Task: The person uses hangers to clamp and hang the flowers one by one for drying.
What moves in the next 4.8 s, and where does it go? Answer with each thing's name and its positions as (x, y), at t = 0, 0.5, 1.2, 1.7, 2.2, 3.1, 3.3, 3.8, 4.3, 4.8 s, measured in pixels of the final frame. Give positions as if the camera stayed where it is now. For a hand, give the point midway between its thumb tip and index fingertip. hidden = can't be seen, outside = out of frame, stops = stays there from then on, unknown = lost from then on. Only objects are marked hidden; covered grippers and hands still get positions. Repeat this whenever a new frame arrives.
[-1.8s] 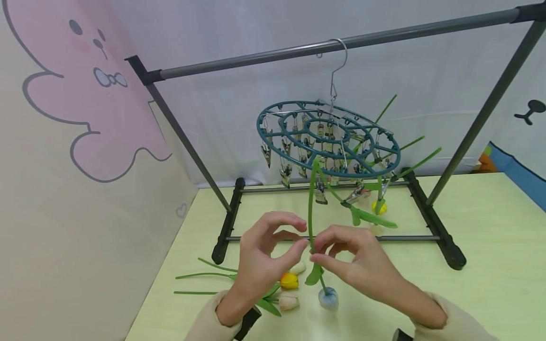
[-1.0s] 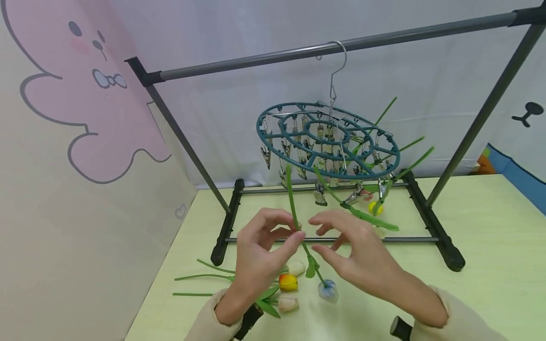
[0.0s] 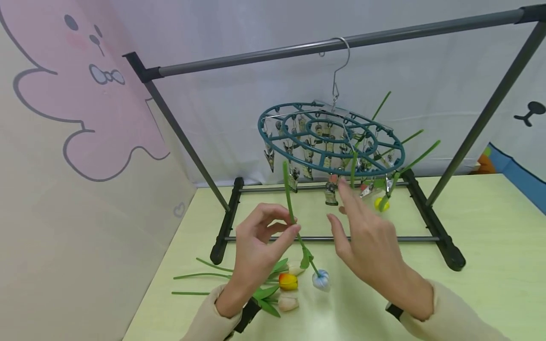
blue tulip: (300, 240) (301, 239) (302, 238) (303, 233) (306, 226) (312, 214) (317, 213) (329, 206) (329, 206) (343, 207)
left hand: (293, 224) (295, 225) (296, 223) (295, 211) (298, 204) (302, 189) (305, 187) (317, 181) (319, 185) (316, 207)
right hand: (332, 200) (327, 186) (336, 195) (341, 198) (345, 196) (355, 198) (354, 199) (350, 200) (350, 199) (359, 192)

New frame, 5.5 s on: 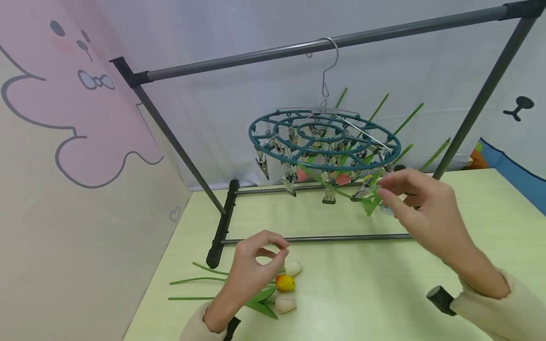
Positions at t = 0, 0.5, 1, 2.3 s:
left hand: (287, 250) (271, 266) (251, 275) unknown
right hand: (373, 191) (334, 216) (346, 211) unknown

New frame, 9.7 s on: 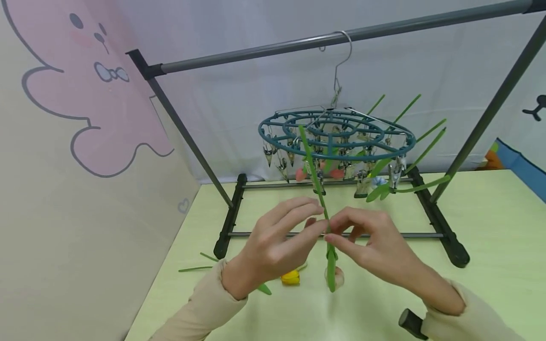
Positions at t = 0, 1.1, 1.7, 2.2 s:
pale pink tulip: (328, 227) (320, 225) (312, 222) hidden
left hand: (320, 224) (313, 213) (304, 208) unknown
right hand: (325, 235) (316, 236) (337, 209) unknown

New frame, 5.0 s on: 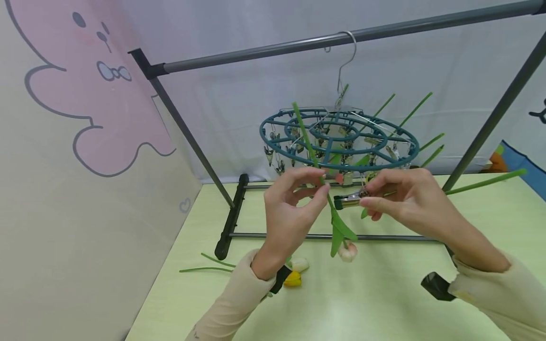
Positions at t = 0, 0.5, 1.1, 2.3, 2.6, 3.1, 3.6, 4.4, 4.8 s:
pale pink tulip: (329, 201) (341, 201) (339, 201) (380, 196) (423, 186) stops
orange-yellow tulip: (232, 271) (232, 271) (232, 271) (232, 271) (232, 271) (232, 271) (232, 271) (248, 275) (247, 277)
left hand: (325, 183) (334, 182) (334, 187) (304, 255) (287, 262) (258, 268) (240, 273) (218, 275) (218, 275)
right hand: (362, 201) (362, 201) (357, 198) (392, 175) (396, 195) (349, 211) (364, 194) (353, 187) (347, 182)

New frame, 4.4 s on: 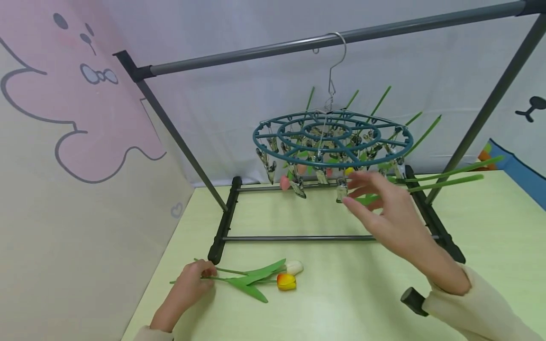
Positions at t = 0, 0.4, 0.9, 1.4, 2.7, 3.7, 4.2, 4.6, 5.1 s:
orange-yellow tulip: (238, 281) (238, 283) (238, 287) (237, 287) (237, 268) (237, 260) (239, 265) (245, 270) (251, 274)
left hand: (211, 279) (211, 280) (212, 280) (212, 278) (215, 252) (222, 239) (228, 242) (236, 242) (245, 240)

